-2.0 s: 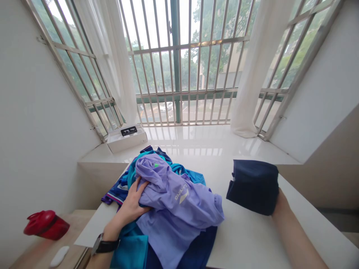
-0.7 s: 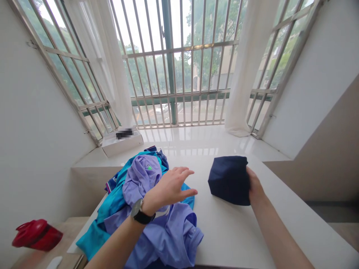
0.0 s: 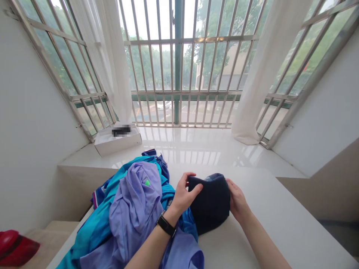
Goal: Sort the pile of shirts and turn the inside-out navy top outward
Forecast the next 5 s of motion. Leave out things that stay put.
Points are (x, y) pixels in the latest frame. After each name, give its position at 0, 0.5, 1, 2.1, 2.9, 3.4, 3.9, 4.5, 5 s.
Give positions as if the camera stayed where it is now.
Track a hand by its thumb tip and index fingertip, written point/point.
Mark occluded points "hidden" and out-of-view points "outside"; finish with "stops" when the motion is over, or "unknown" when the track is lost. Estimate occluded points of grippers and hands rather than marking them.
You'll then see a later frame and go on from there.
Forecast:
navy top with patterned shoulders: (210, 203) (208, 212) (207, 218) (205, 216) (209, 211) (210, 204) (212, 206) (214, 211) (209, 212)
left hand: (202, 184)/(197, 176) (209, 190)/(214, 200) (209, 192)/(211, 193) (203, 187)/(204, 186) (205, 198)/(206, 194) (195, 178)/(199, 182) (189, 174)/(192, 182) (209, 205)/(201, 189) (202, 193)/(195, 193)
right hand: (225, 180)/(222, 181) (221, 188)/(216, 189) (222, 200)/(223, 206) (210, 200)/(209, 193) (228, 188)/(232, 190) (243, 185)/(249, 188) (246, 179)/(247, 182) (238, 179)/(232, 179) (218, 195)/(218, 192)

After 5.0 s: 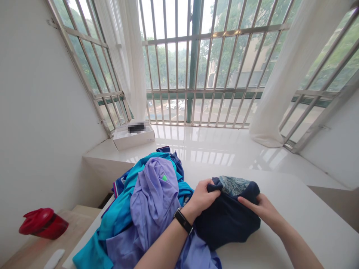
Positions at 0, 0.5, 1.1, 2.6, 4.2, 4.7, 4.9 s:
navy top with patterned shoulders: (229, 214) (223, 204) (222, 203) (260, 203) (222, 237) (242, 220) (291, 236)
left hand: (221, 193)/(213, 193) (199, 168)/(193, 165) (186, 166)/(182, 157) (197, 153)/(198, 137) (191, 212)/(191, 211) (183, 171)/(182, 168) (189, 155)/(189, 154)
right hand: (238, 197)/(237, 195) (260, 233)/(256, 228) unknown

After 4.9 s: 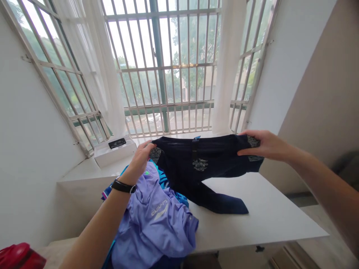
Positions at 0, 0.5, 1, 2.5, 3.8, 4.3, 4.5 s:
navy top with patterned shoulders: (201, 166) (218, 179) (215, 200) (211, 180) (212, 197) (207, 191) (206, 188)
left hand: (158, 144)/(159, 145) (171, 136)/(173, 135) (188, 174)/(187, 174) (193, 190)/(196, 189) (202, 205)/(197, 205) (194, 175)/(187, 165) (195, 172)/(190, 167)
right hand: (238, 150)/(237, 142) (235, 130)/(244, 129) (218, 175)/(218, 172) (252, 190)/(250, 193) (255, 213)/(258, 213) (197, 160)/(197, 159) (197, 161)/(197, 160)

